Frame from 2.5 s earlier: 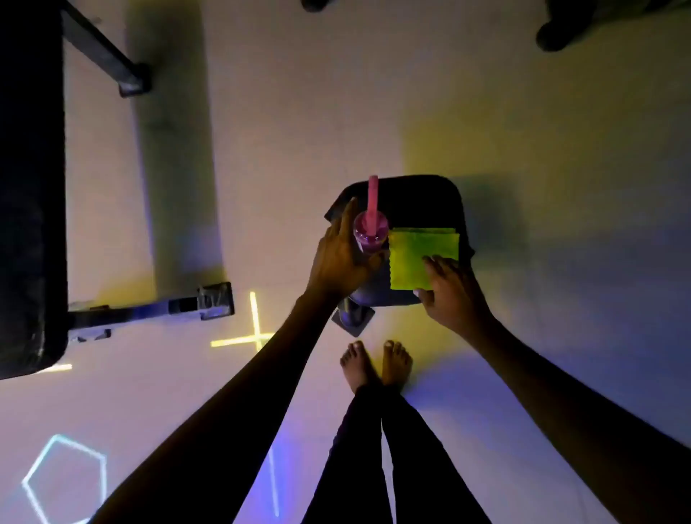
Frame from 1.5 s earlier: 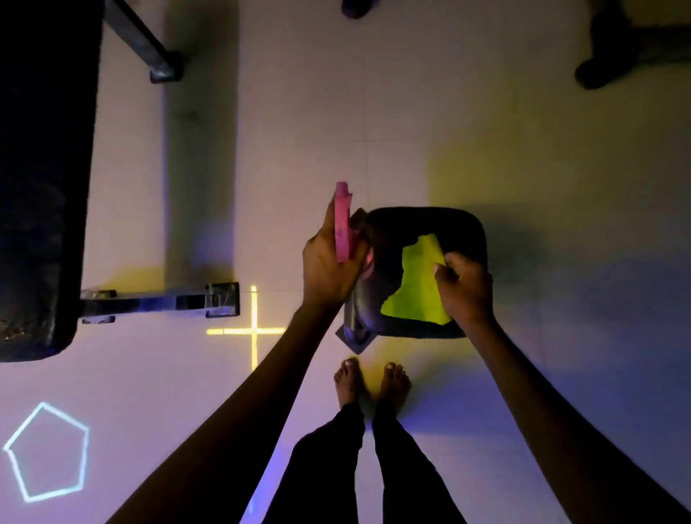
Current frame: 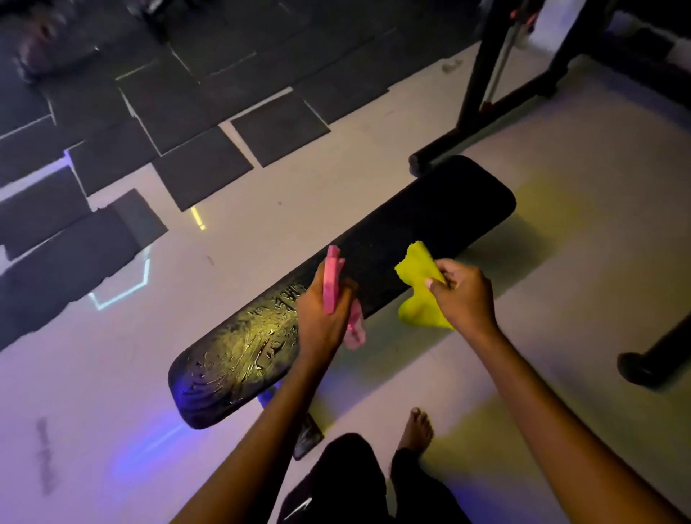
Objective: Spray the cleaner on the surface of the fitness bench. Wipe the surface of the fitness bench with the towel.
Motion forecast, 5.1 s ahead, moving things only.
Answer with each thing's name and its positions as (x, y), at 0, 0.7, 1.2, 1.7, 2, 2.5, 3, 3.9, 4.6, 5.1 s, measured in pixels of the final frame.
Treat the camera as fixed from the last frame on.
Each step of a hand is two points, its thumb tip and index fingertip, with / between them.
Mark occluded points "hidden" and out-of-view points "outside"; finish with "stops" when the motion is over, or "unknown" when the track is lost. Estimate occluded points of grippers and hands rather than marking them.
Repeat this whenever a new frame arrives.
pink spray bottle: (341, 305) (325, 280) (317, 306) (290, 386) (281, 433) (314, 404) (334, 364) (383, 203) (400, 209) (400, 209)
yellow-green towel: (422, 287) (352, 238) (359, 259) stops
left hand: (349, 279)/(335, 254) (320, 245)/(309, 236) (303, 270)/(298, 266) (255, 354)/(246, 350) (241, 407)/(244, 407) (278, 375)/(284, 379) (315, 323)/(318, 328) (388, 168)/(380, 166) (411, 196)/(379, 178) (358, 282)/(351, 266)
right hand: (428, 283)/(429, 279) (363, 241)/(354, 237) (359, 288)/(354, 266) (290, 346)/(271, 320) (260, 375)/(238, 349) (290, 341)/(276, 312) (339, 304)/(328, 275) (419, 258)/(416, 228) (421, 261)/(419, 234) (380, 265)/(385, 260)

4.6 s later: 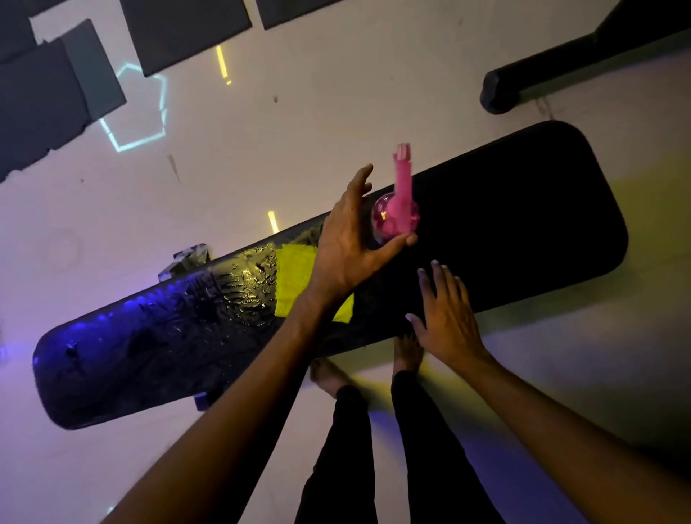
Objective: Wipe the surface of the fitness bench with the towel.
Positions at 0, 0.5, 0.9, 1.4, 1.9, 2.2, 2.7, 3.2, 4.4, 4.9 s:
yellow-green towel: (304, 281) (315, 279) (249, 298) (126, 357) outside (49, 389) (70, 367) (76, 377) (137, 363) (130, 337)
left hand: (412, 238)/(365, 171) (296, 319)/(295, 288) (222, 319)/(214, 281) (70, 384)/(72, 376) outside (63, 457)/(64, 443) (83, 359)/(60, 342) (96, 360)/(69, 349) (166, 377)/(147, 356) (149, 325)/(121, 310)
right hand: (407, 316)/(423, 268) (338, 304)/(351, 295) (253, 313)/(248, 308) (161, 357)/(149, 350) outside (80, 354)/(73, 342) (116, 369)/(101, 325) (124, 366)/(106, 324) (193, 354)/(179, 307) (205, 345)/(194, 295)

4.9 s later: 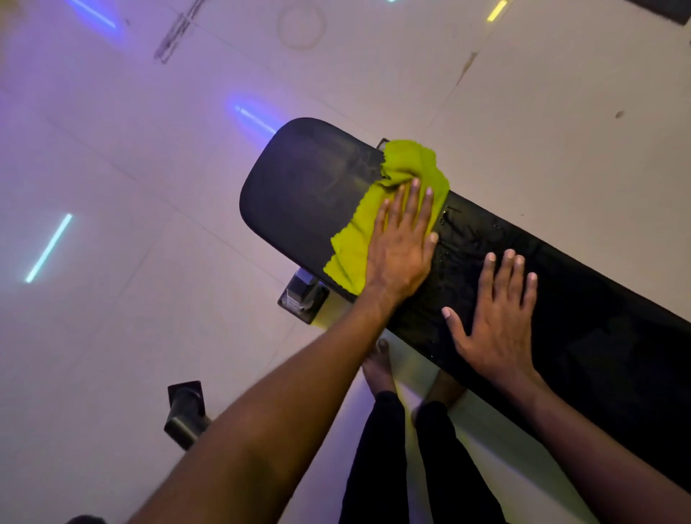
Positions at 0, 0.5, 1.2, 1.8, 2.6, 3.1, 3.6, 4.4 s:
yellow-green towel: (387, 214) (363, 199) (385, 214) (436, 234) (426, 241) (462, 247) (503, 290) (556, 303)
left hand: (432, 232)/(423, 189) (363, 201)/(354, 161) (438, 242)/(429, 197) (494, 260)/(504, 222) (464, 253)/(465, 214) (505, 260)/(506, 217) (514, 338)/(528, 299) (590, 340)/(598, 297)
right hand: (449, 303)/(499, 256) (417, 290)/(457, 237) (454, 301)/(501, 251) (486, 338)/(540, 294) (500, 359)/(558, 314) (518, 364)/(586, 329) (543, 394)/(614, 358) (548, 405)/(617, 370)

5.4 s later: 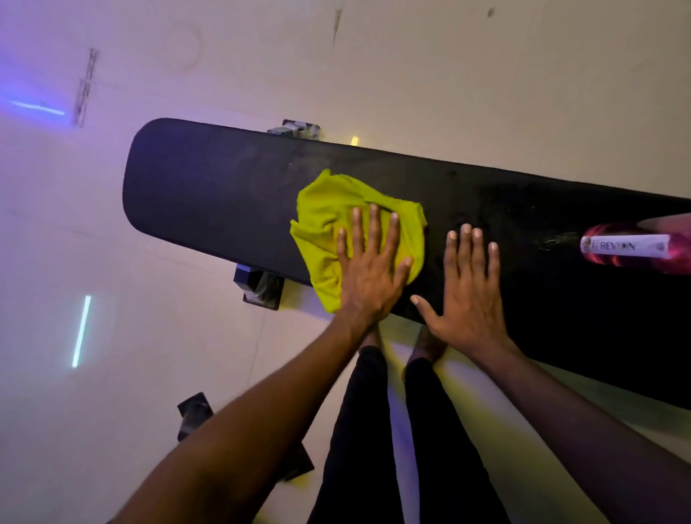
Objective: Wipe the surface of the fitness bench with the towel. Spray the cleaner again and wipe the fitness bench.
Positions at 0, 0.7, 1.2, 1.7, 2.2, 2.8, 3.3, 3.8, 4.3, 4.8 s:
pink spray bottle: (642, 245) (642, 245) (642, 245) (642, 245) (642, 245) (662, 214) (563, 309) (554, 342) (450, 302) (383, 289)
yellow-green towel: (354, 236) (367, 211) (371, 230) (408, 220) stops
left hand: (405, 253)/(386, 214) (421, 219)/(413, 177) (407, 275)/(409, 235) (466, 249)/(462, 214) (666, 303)/(658, 202) outside outside outside (586, 308)/(555, 297) (476, 278)/(489, 258)
right hand: (416, 293)/(458, 235) (419, 293)/(469, 241) (438, 305)/(493, 257) (463, 312)/(514, 267) (599, 342)/(626, 321) (673, 354)/outside outside outside (588, 354)/(668, 339) (514, 324)/(582, 294)

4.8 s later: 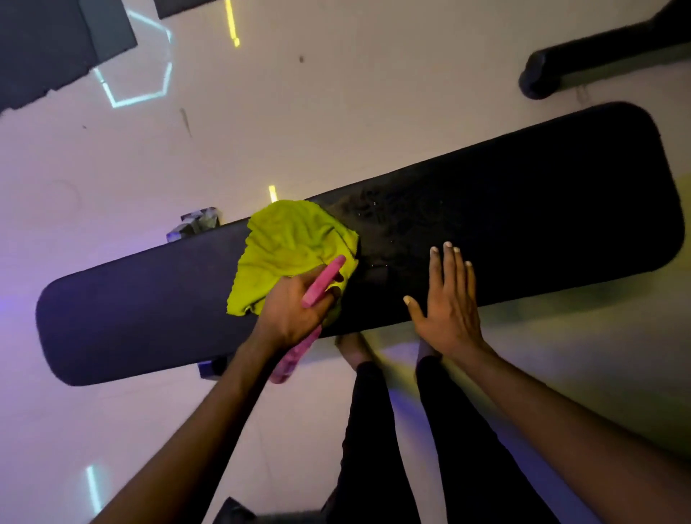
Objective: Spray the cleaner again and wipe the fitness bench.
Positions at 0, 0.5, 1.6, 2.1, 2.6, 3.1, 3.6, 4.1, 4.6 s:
pink spray bottle: (306, 322) (156, 305) (142, 318) stops
yellow-green towel: (289, 257) (292, 255) (304, 254) (308, 244) (551, 204) (617, 172) (582, 192) (577, 182) (578, 212)
left hand: (339, 287)/(347, 264) (116, 285)/(107, 262) (244, 347)/(230, 334) (308, 266)/(303, 266) (556, 153)/(560, 149) (577, 197)/(584, 191) (524, 188)/(527, 147) (487, 196)/(483, 155) (494, 208)/(484, 166)
right hand: (409, 296)/(440, 249) (277, 326)/(278, 272) (317, 330)/(316, 297) (371, 275)/(362, 266) (668, 183)/(648, 174) (654, 245)/(647, 233) (574, 185)/(611, 147) (549, 166)/(582, 122) (537, 205)/(587, 182)

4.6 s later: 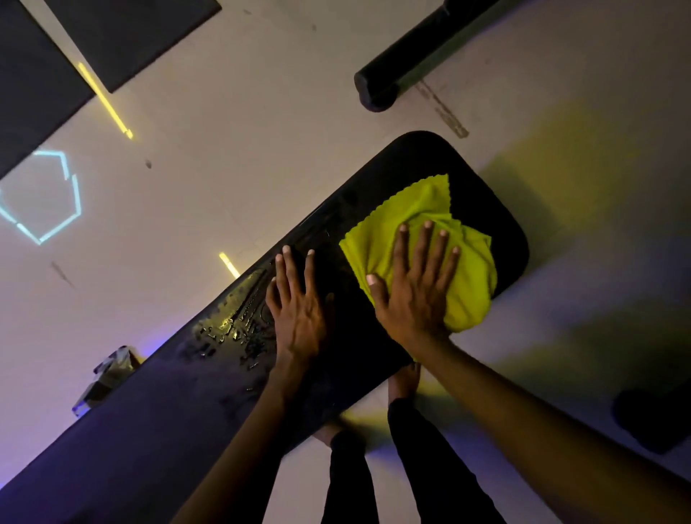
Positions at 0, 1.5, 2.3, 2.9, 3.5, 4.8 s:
yellow-green towel: (421, 251) (322, 275) (295, 327) (378, 326) (304, 356) (203, 397)
left hand: (333, 289)/(304, 252) (241, 364)/(198, 334) (234, 380)/(200, 348) (266, 386)/(231, 353) (225, 424)/(190, 394) (157, 487)/(112, 471)
right hand: (371, 270)/(408, 227) (290, 313)/(304, 259) (266, 363)/(272, 311) (374, 366)/(384, 318) (305, 394)/(293, 350) (192, 447)/(181, 395)

